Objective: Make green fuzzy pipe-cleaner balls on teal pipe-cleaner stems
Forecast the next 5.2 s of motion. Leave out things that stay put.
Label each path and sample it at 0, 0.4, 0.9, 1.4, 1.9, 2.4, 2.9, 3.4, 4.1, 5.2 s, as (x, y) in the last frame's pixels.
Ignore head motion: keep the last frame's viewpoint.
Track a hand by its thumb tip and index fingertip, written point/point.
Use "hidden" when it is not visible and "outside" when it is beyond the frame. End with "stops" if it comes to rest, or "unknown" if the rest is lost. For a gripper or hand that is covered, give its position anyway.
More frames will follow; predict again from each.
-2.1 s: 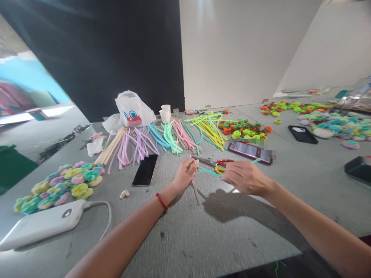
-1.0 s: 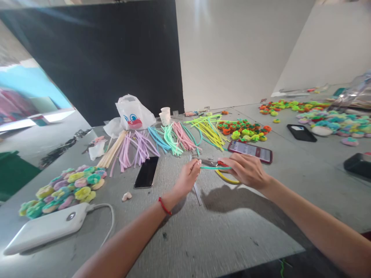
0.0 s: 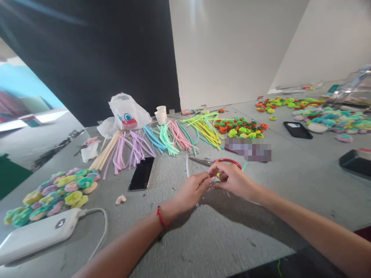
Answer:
green fuzzy pipe-cleaner ball: hidden (209, 183) (208, 189) (205, 182) (204, 182) (204, 187) (203, 193) (203, 184) (208, 194) (205, 177)
teal pipe cleaner: (228, 177) (233, 175) (235, 174) (233, 168) (231, 167) (226, 163) (225, 166) (225, 163) (224, 168) (230, 166)
left hand: (213, 178)/(211, 188) (217, 186)/(212, 196) (213, 176)/(210, 192) (209, 171)/(204, 185) (206, 171)/(202, 183) (211, 181)/(208, 179) (211, 190)/(205, 183) (209, 179)/(206, 177) (211, 192)/(212, 189) (206, 171)/(203, 173)
right hand: (208, 185)/(212, 177) (209, 190)/(214, 186) (216, 183)/(217, 189) (214, 179)/(215, 185) (211, 182)/(210, 184) (215, 181)/(215, 187) (215, 186)/(216, 192) (216, 180)/(214, 185) (224, 187)/(221, 196) (214, 179)/(213, 184)

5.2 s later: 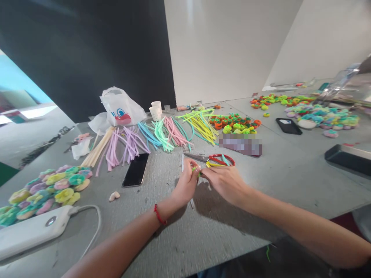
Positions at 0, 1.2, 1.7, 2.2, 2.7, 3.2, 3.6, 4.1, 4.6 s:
green fuzzy pipe-cleaner ball: (198, 172) (186, 181) (182, 179) (182, 183) (180, 182) (178, 180) (179, 180) (182, 179) (181, 178)
teal pipe cleaner: (223, 161) hidden hidden (226, 158) (222, 172) (227, 173) hidden hidden hidden
left hand: (199, 167)/(197, 169) (186, 175)/(180, 169) (185, 176)/(184, 171) (185, 180)/(184, 181) (184, 187)/(181, 180) (188, 187)/(180, 177) (192, 187)/(184, 178) (188, 181)/(184, 175) (188, 180)/(184, 174)
right hand: (208, 174)/(206, 179) (186, 181)/(190, 183) (184, 176)/(189, 182) (195, 182)/(188, 181) (190, 181)/(188, 182) (192, 179)/(187, 180) (187, 178)/(188, 176) (189, 173)/(192, 174) (189, 174)/(189, 174)

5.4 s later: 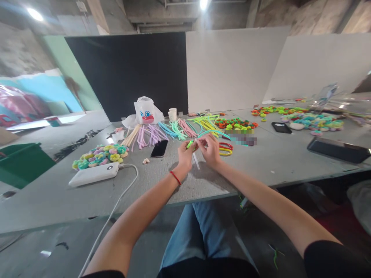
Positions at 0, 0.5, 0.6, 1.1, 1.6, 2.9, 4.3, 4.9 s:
green fuzzy pipe-cleaner ball: (190, 144) (192, 145) (193, 144) (194, 148) (195, 150) (192, 147) (196, 153) (196, 153)
teal pipe cleaner: (214, 132) (217, 141) (224, 144) (217, 150) (221, 152) (228, 141) (215, 149) (216, 135)
left hand: (198, 142)/(195, 142) (198, 141)/(196, 144) (200, 141)/(197, 144) (202, 145)/(200, 147) (199, 143)/(199, 147) (201, 146)/(199, 146) (201, 153)/(196, 144) (200, 146)/(197, 149)
right hand: (198, 141)/(198, 144) (198, 142)/(201, 144) (199, 143)/(202, 142) (199, 147)/(202, 146) (197, 148)/(203, 147) (202, 142)/(202, 143) (197, 148)/(198, 153) (197, 146)/(200, 151)

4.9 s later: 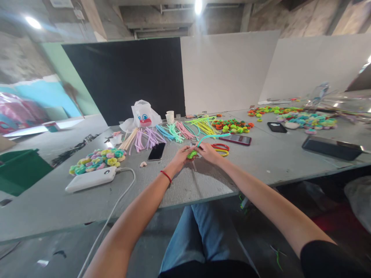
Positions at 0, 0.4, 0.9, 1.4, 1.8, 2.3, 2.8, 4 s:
green fuzzy pipe-cleaner ball: (192, 154) (191, 151) (190, 142) (191, 142) (191, 141) (190, 143) (191, 147) (189, 152)
teal pipe cleaner: (212, 137) (214, 131) (208, 137) (209, 138) (208, 137) (218, 140) (212, 159) (212, 147)
left hand: (196, 147)/(193, 150) (195, 150)/(194, 150) (192, 144)/(188, 145) (192, 142)/(191, 144) (191, 142)/(191, 143) (185, 137)/(189, 143) (190, 140)/(190, 146) (198, 151)/(191, 148)
right hand: (194, 148)/(196, 152) (194, 145)/(198, 150) (195, 138)/(198, 147) (194, 139)/(196, 147) (194, 139)/(196, 147) (197, 141)/(197, 145) (196, 144)/(196, 147) (194, 148)/(192, 150)

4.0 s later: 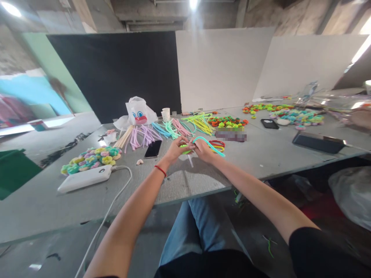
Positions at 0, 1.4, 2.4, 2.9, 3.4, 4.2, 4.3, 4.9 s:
teal pipe cleaner: (208, 144) (203, 144) (198, 138) (201, 138) (201, 139) (206, 132) (207, 135) (199, 141)
left hand: (194, 148)/(188, 144) (188, 146)/(186, 146) (189, 147)/(186, 146) (186, 146)/(183, 142) (189, 147)/(186, 146) (191, 145)/(192, 142) (192, 143)/(191, 140) (193, 147)/(191, 145)
right hand: (190, 145)/(189, 147) (189, 143)/(189, 146) (190, 143)/(190, 144) (191, 141)/(190, 142) (191, 141)/(190, 143) (194, 137)/(193, 141) (194, 137)/(193, 140) (191, 142)/(190, 144)

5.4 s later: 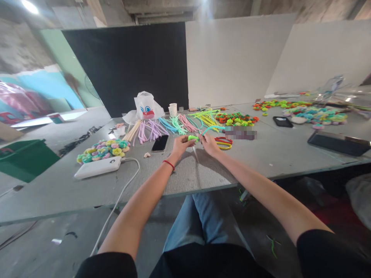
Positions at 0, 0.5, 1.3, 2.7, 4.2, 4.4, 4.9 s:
green fuzzy pipe-cleaner ball: (193, 138) (190, 141) (192, 142) (194, 146) (193, 144) (192, 143) (190, 142)
teal pipe cleaner: (210, 128) (204, 133) (198, 138) hidden hidden hidden hidden

